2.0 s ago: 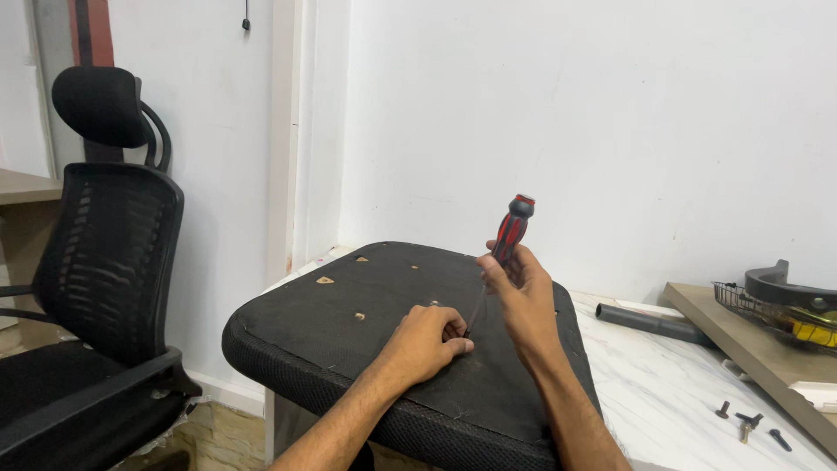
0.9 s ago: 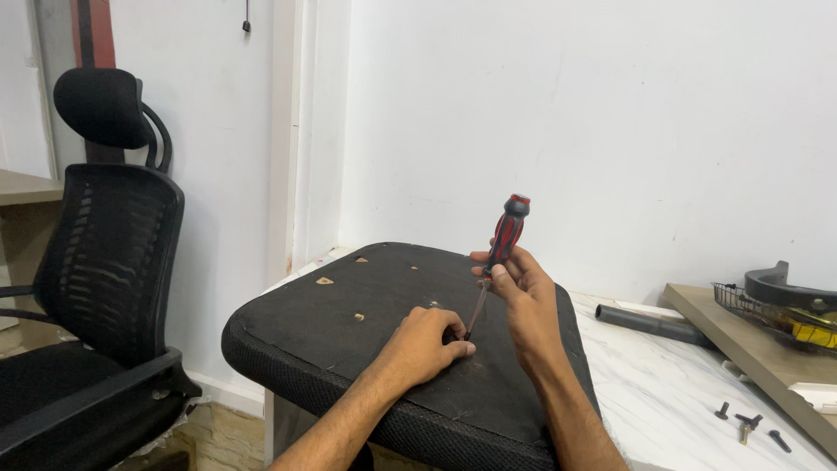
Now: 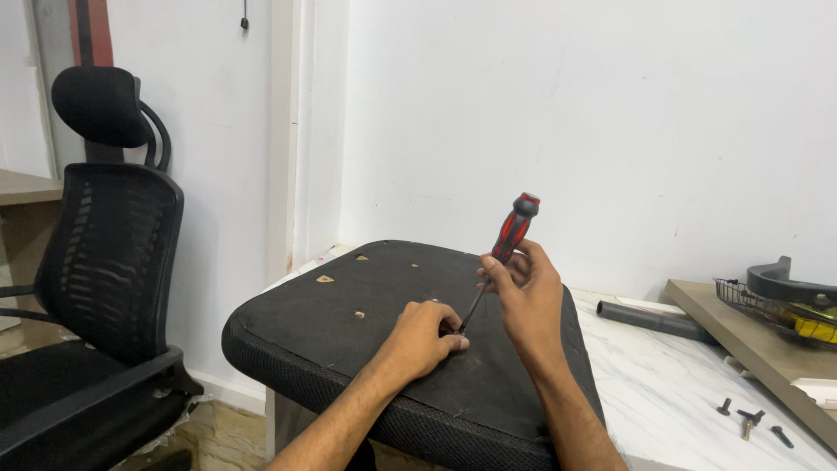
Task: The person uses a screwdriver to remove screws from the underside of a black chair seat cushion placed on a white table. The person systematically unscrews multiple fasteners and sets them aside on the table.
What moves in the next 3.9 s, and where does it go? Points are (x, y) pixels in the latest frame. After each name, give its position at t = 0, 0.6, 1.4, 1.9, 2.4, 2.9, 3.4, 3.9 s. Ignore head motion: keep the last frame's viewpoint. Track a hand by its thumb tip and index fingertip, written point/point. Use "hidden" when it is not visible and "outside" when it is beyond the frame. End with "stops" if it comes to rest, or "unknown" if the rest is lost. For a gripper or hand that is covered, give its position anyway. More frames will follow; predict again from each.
right hand: (488, 258)/(501, 243) (476, 264)/(489, 257) (468, 258)/(492, 262) (481, 265)/(489, 252) (489, 262)/(500, 248) (491, 259)/(493, 244) (481, 259)/(497, 247) (487, 267)/(511, 257)

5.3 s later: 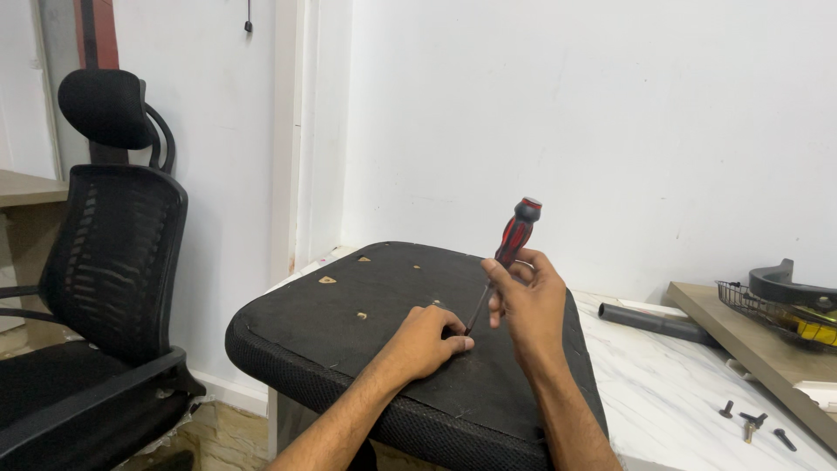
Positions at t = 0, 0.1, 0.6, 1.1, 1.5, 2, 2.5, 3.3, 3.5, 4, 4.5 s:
right hand: (489, 264)/(504, 254) (491, 269)/(518, 263) (502, 259)/(508, 242) (489, 263)/(506, 258) (486, 269)/(509, 261) (497, 260)/(502, 246) (488, 268)/(513, 261) (492, 266)/(501, 249) (489, 269)/(513, 259) (484, 270)/(497, 261) (488, 268)/(492, 252)

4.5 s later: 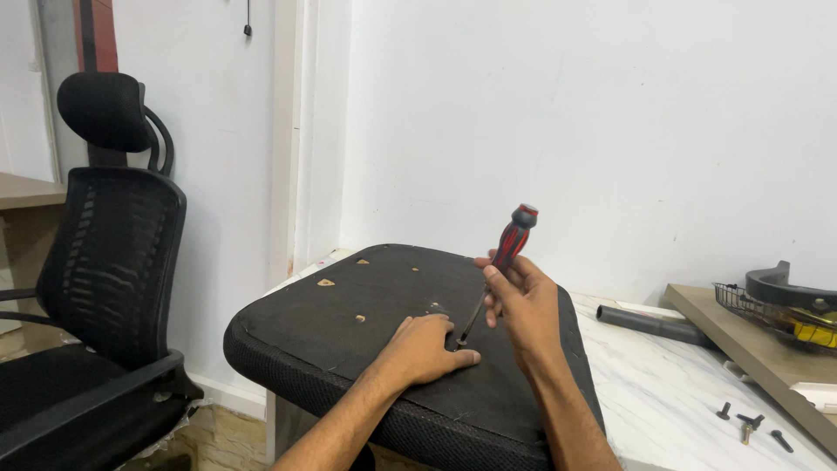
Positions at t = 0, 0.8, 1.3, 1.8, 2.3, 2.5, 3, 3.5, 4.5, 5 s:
red and black screwdriver: (504, 259) (519, 265) (512, 264) (505, 260) (510, 263) (505, 262) (509, 264) (495, 260) (506, 260) (522, 271)
left hand: (476, 360)/(447, 329) (456, 309)/(447, 300) (419, 285)/(431, 281) (440, 324)/(445, 318) (435, 333)/(456, 334) stops
right hand: (488, 270)/(491, 253) (495, 270)/(507, 270) (492, 271)/(505, 258) (492, 273)/(503, 255) (489, 269)/(507, 256) (486, 275)/(501, 265) (490, 275)/(513, 258) (489, 275)/(498, 253) (499, 270)/(506, 253) (495, 274)/(522, 269)

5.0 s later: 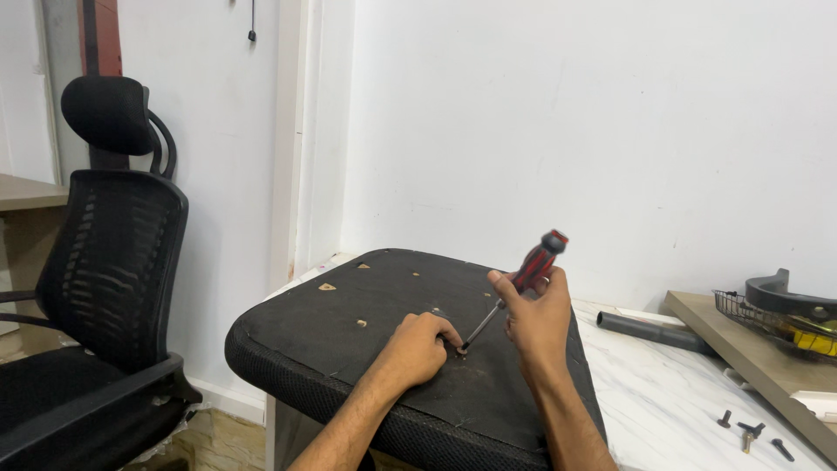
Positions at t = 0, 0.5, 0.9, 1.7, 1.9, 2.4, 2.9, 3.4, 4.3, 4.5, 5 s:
red and black screwdriver: (524, 276) (522, 273) (511, 270) (512, 269) (504, 270) (501, 266) (516, 273) (508, 271) (507, 271) (504, 272) (513, 274)
left hand: (438, 340)/(459, 345) (435, 343)/(458, 345) (435, 342)/(458, 344) (436, 342)/(457, 344) (436, 342)/(458, 343) (436, 346)/(457, 345) (439, 341)/(458, 345) (441, 341)/(458, 345) (419, 320)/(448, 313) (436, 294)/(443, 286) (459, 359)/(456, 347)
right hand: (498, 279)/(524, 275) (506, 278)/(516, 261) (494, 280)/(507, 267) (494, 276)/(510, 263) (487, 284)/(508, 273) (493, 280)/(501, 262) (496, 278)/(518, 271) (488, 281)/(503, 277) (500, 284)/(501, 265) (488, 287)/(508, 280) (498, 282)/(507, 266)

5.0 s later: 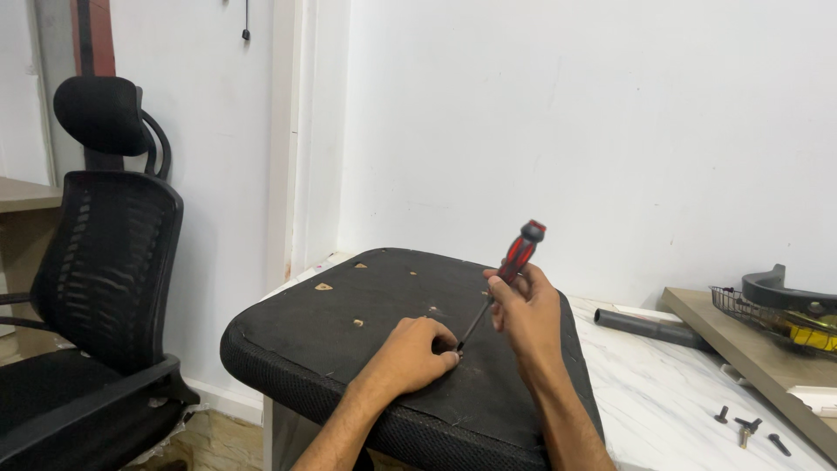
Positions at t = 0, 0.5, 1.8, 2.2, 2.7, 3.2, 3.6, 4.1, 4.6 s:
red and black screwdriver: (509, 271) (496, 266) (499, 265) (500, 261) (494, 264) (497, 263) (487, 261) (495, 265) (503, 268)
right hand: (494, 278)/(502, 263) (492, 283)/(499, 261) (490, 274)/(494, 262) (485, 273)/(500, 264) (478, 274)/(492, 268) (484, 273)/(489, 251) (473, 272)/(473, 259) (479, 281)/(487, 270) (480, 276)/(493, 264)

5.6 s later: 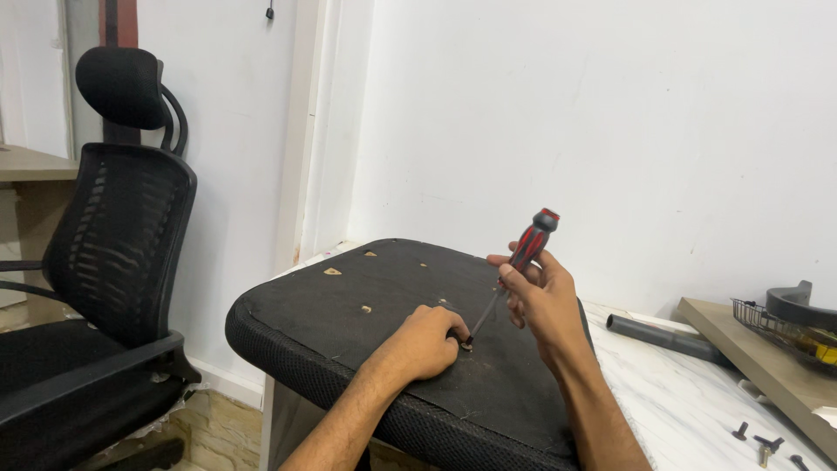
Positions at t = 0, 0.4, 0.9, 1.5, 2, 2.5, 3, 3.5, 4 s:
right hand: (504, 271)/(513, 248) (497, 274)/(499, 255) (501, 269)/(516, 260) (499, 274)/(518, 266) (503, 273)/(506, 254) (506, 271)/(524, 260) (500, 277)/(506, 264) (504, 271)/(519, 266) (496, 274)/(499, 261)

